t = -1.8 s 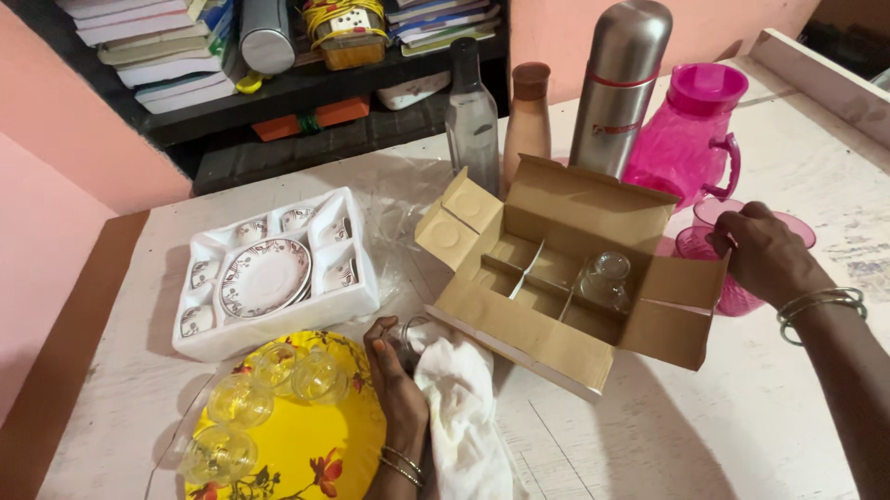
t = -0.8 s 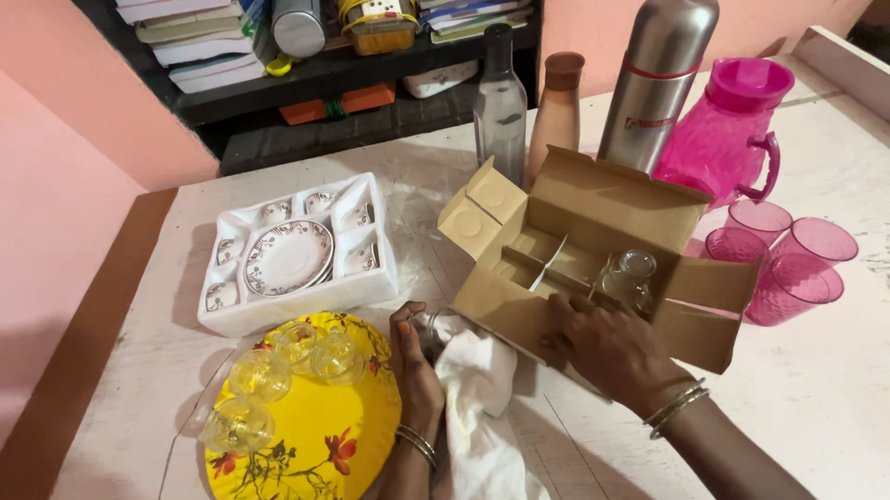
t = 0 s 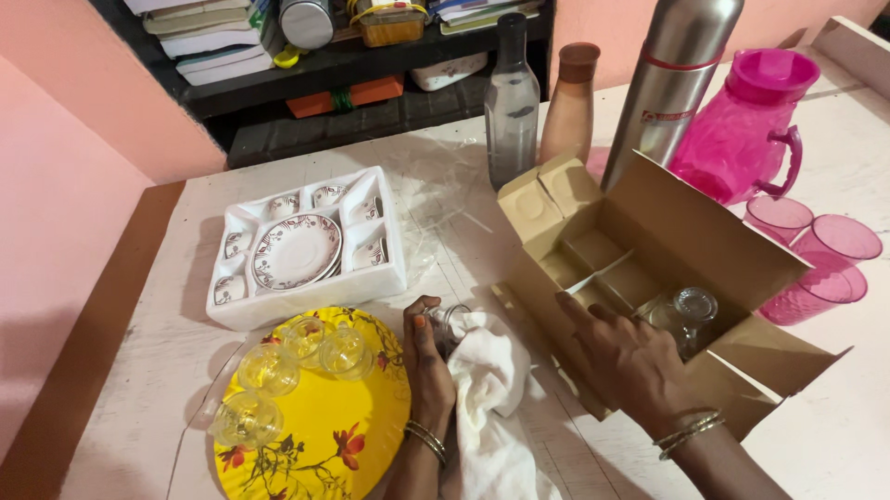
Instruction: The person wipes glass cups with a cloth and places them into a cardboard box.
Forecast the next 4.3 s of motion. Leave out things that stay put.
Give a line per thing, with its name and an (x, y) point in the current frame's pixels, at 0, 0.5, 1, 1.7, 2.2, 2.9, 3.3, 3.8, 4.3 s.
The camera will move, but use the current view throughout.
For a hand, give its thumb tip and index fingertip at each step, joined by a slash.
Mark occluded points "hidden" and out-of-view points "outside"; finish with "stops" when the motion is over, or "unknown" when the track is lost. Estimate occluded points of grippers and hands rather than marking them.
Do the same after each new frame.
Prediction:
cardboard box with dividers: (651, 289) (655, 290) (611, 294) stops
clear glass cup: (448, 328) (449, 329) (440, 338) (462, 330) (468, 333) (585, 385) (456, 337) (460, 333) (466, 329)
white cloth: (492, 410) (489, 407) (486, 423) (487, 439) (484, 449) (656, 398) (522, 431) (502, 422) (494, 428)
left hand: (415, 317)/(438, 306) (413, 319)/(436, 303) (413, 329)/(431, 306) (433, 331)/(449, 299) (441, 328)/(463, 313) (428, 321)/(476, 315) (417, 325)/(449, 296) (427, 329)/(455, 312) (423, 338)/(453, 304)
right hand: (579, 342)/(564, 296) (552, 330)/(548, 295) (466, 353)/(458, 340) (475, 372)/(466, 338) (487, 375)/(478, 348) (627, 361)/(603, 323) (488, 361)/(481, 326) (481, 380)/(471, 352) (485, 376)/(465, 338)

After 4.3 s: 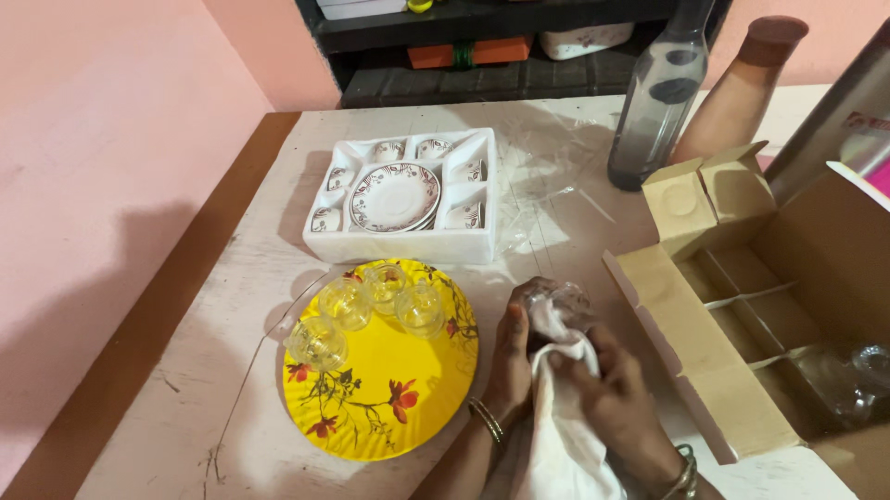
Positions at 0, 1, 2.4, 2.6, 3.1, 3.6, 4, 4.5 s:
clear glass cup: (556, 312) (550, 319) (546, 334) (547, 333) (554, 326) (557, 320) (554, 326) (552, 330)
white cloth: (563, 424) (567, 425) (541, 443) (541, 442) (556, 428) (559, 426) (544, 441) (547, 446)
left hand: (510, 309)/(546, 283) (508, 305)/(548, 286) (512, 314)/(547, 316) (510, 312)/(547, 319) (521, 315)/(552, 289) (517, 314)/(553, 294) stops
right hand: (565, 367)/(553, 321) (585, 360)/(572, 336) (551, 396)/(547, 332) (548, 391)/(552, 330) (583, 361)/(574, 351) (585, 354)/(578, 351) (550, 384)/(552, 331) (556, 385)/(558, 330)

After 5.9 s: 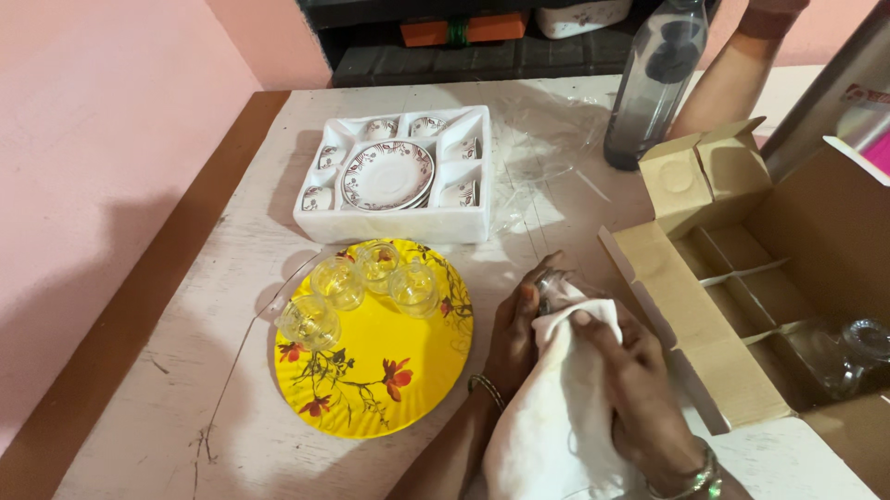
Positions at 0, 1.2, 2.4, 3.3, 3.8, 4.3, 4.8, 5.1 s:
left hand: (525, 285)/(558, 272) (515, 284)/(555, 282) (515, 285)/(550, 283) (521, 288)/(551, 281) (515, 289)/(556, 275) (509, 285)/(547, 279) (517, 286)/(556, 290) (519, 289)/(556, 283)
right hand: (583, 323)/(569, 317) (564, 356)/(555, 310) (557, 357)/(550, 300) (576, 352)/(568, 316) (564, 345)/(564, 306) (557, 340)/(557, 309) (561, 352)/(559, 313) (585, 329)/(575, 311)

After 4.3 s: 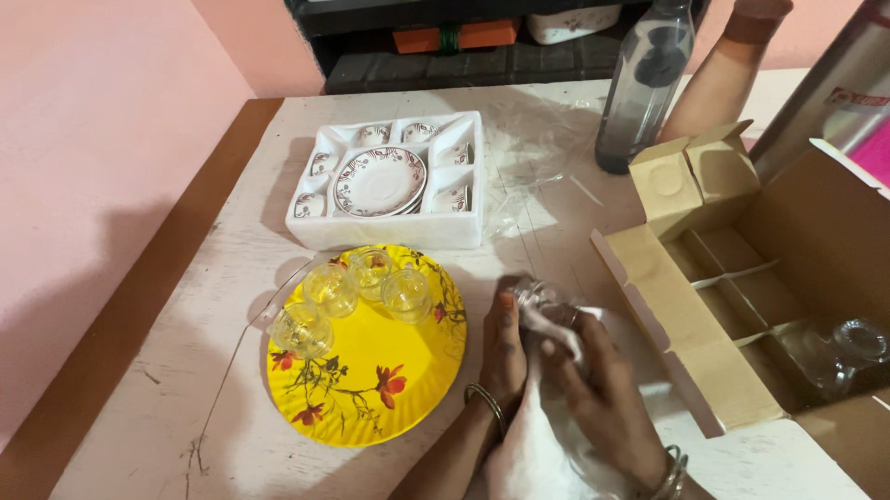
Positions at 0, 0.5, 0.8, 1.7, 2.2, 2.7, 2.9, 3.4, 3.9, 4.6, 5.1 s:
white cloth: (540, 428) (548, 426) (565, 411) (548, 425) (539, 429) (534, 428) (533, 432) (548, 422) (551, 415) stops
left hand: (501, 293)/(539, 286) (509, 293)/(548, 297) (511, 297)/(548, 290) (503, 294)/(538, 287) (503, 295)/(539, 292) (503, 293)/(539, 297) (504, 295)/(540, 301) (501, 295)/(536, 298) (512, 299)/(541, 287) (524, 302)/(545, 277) (515, 297)/(543, 275)
right hand: (550, 348)/(549, 316) (554, 360)/(551, 320) (577, 336)/(567, 318) (547, 365)/(538, 310) (547, 373)/(533, 309) (542, 380)/(533, 339) (546, 377)/(543, 306) (549, 374)/(540, 311) (565, 346)/(561, 318) (575, 343)/(567, 312) (574, 347)/(569, 322)

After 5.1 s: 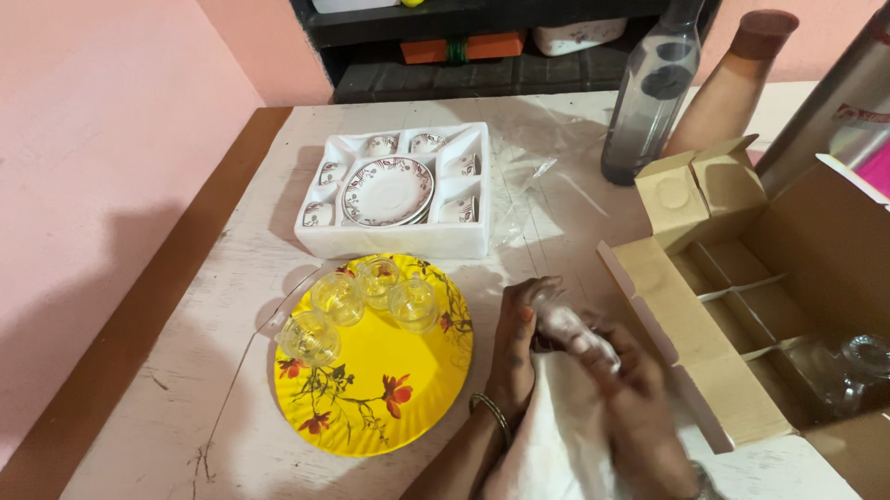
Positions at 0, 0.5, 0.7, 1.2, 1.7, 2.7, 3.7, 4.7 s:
clear glass cup: (555, 318) (551, 321) (552, 323) (552, 322) (542, 314) (543, 336) (555, 342) (555, 332)
white cloth: (556, 424) (538, 436) (535, 440) (541, 435) (555, 421) (551, 421) (554, 430) (565, 431)
left hand: (521, 306)/(549, 284) (524, 304)/(552, 296) (522, 305)/(551, 308) (521, 303)/(553, 304) (503, 302)/(531, 293) (514, 311)/(543, 316) (531, 308)/(553, 330) (512, 301)/(543, 308)
right hand: (580, 356)/(574, 330) (546, 382)/(548, 327) (555, 397)/(551, 318) (567, 386)/(556, 324) (597, 366)/(589, 323) (554, 401)/(550, 361) (576, 377)/(584, 348) (573, 355)/(570, 334)

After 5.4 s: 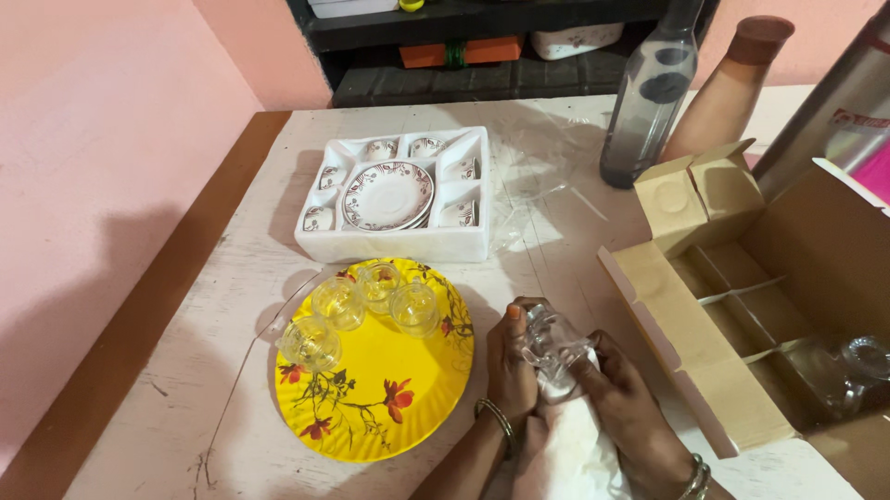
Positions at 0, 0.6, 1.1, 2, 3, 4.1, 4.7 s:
clear glass cup: (553, 343) (557, 351) (557, 342) (552, 350) (532, 332) (547, 321) (544, 338)
left hand: (512, 309)/(551, 317) (528, 310)/(550, 326) (524, 305)/(546, 309) (510, 316)/(532, 324) (499, 312)/(542, 317) (555, 320)/(539, 286) (527, 316)/(535, 299)
right hand: (578, 358)/(571, 356) (583, 372)/(583, 349) (585, 409)/(582, 349) (581, 366)/(572, 323) (574, 358)/(565, 349) (583, 346)/(575, 346) (594, 358)/(602, 333)

